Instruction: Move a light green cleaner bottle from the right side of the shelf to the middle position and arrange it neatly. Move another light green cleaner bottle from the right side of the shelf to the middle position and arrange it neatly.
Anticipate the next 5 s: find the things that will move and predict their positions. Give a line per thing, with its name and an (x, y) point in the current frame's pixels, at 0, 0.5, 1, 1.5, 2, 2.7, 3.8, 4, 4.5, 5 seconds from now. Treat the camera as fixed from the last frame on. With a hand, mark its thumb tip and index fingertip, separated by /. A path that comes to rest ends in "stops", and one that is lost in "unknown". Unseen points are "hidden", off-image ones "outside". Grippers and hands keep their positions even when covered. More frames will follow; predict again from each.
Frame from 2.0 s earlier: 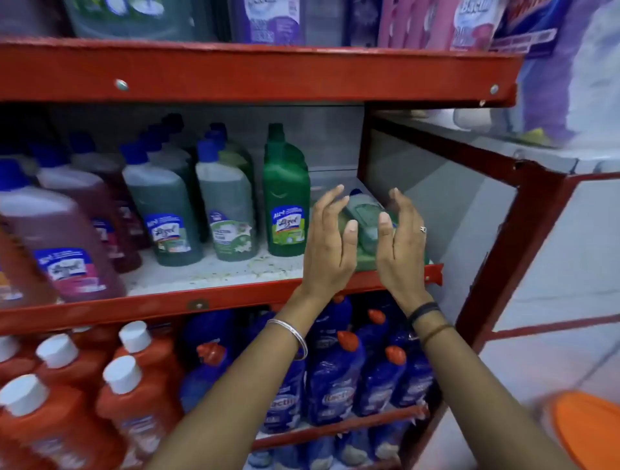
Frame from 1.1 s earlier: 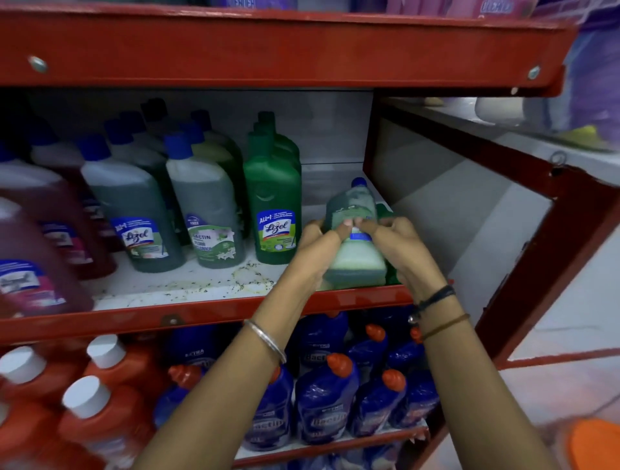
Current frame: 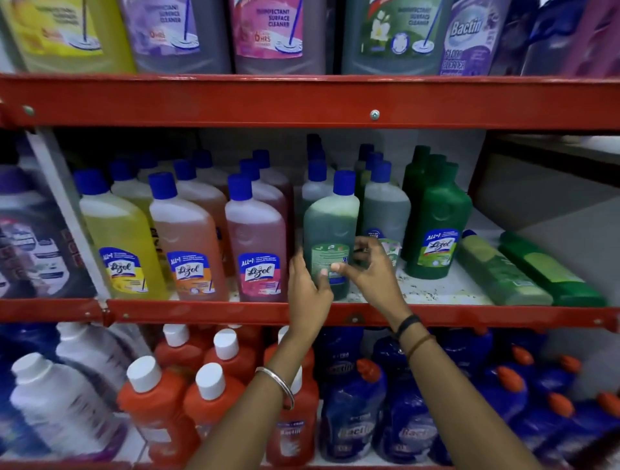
light yellow-green Bactin bottle with blue cap: (500, 272) (500, 272) (500, 272) (500, 272) (501, 270) (504, 271) (392, 239) (397, 239) (383, 238) (385, 238)
left hand: (323, 271)/(303, 243) (321, 277)/(314, 264) (322, 286)/(299, 246) (334, 278)/(312, 241) (490, 272)/(469, 259) (522, 269)/(489, 275) (387, 281)/(375, 258) (371, 285)/(378, 270) (377, 281)/(362, 239) (377, 289)/(371, 243)
right hand: (332, 266)/(349, 242) (339, 253)/(338, 248) (330, 269)/(335, 254) (346, 265)/(352, 251) (526, 272)/(531, 272) (503, 262)/(497, 270) (388, 268)/(411, 242) (391, 251)/(400, 241) (389, 247)/(386, 233) (398, 248)/(395, 226)

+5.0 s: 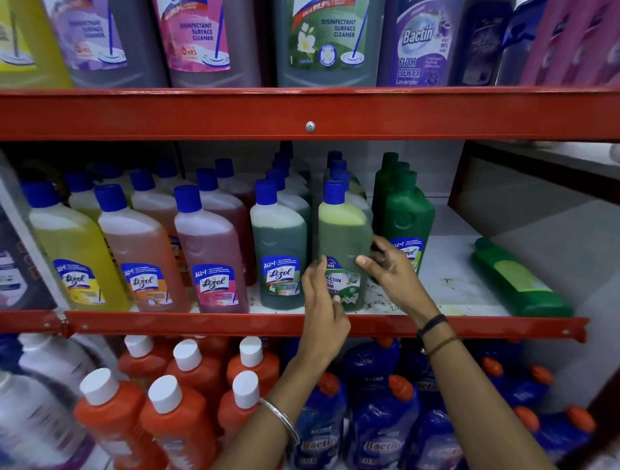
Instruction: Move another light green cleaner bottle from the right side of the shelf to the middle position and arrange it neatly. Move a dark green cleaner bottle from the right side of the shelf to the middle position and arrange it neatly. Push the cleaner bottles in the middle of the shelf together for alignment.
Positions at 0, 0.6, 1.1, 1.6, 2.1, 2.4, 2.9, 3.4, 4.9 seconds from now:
dark green Lizol bottle with green cap: (519, 279) (512, 277) (510, 259) (425, 246) (417, 251) (418, 250) (414, 251) (418, 251) (420, 257)
left hand: (334, 300)/(327, 254) (491, 279)/(483, 270) (513, 293)/(481, 249) (411, 291)/(399, 246) (420, 296)/(394, 270) (403, 292)/(405, 277) (393, 302)/(384, 255) (393, 306)/(388, 247) (334, 299)/(323, 261)
right hand: (356, 259)/(356, 236) (525, 276)/(525, 277) (511, 257)/(504, 264) (422, 271)/(441, 248) (416, 268)/(434, 261) (404, 263)/(417, 252) (430, 260)/(424, 245) (443, 260)/(424, 262) (385, 273)/(377, 258)

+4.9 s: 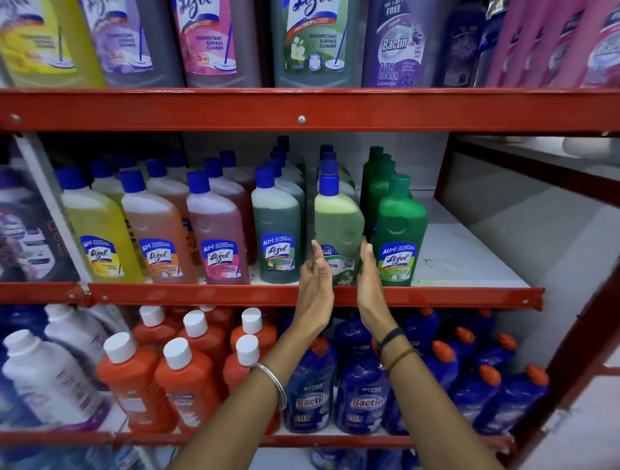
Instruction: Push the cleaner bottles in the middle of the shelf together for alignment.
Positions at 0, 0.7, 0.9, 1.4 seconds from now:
left hand: (321, 260)/(314, 237) (260, 237)/(250, 229) (257, 238)/(250, 229) (258, 254)/(246, 234)
right hand: (366, 246)/(362, 236) (290, 247)/(301, 237) (292, 241)/(302, 235) (292, 248)/(298, 242)

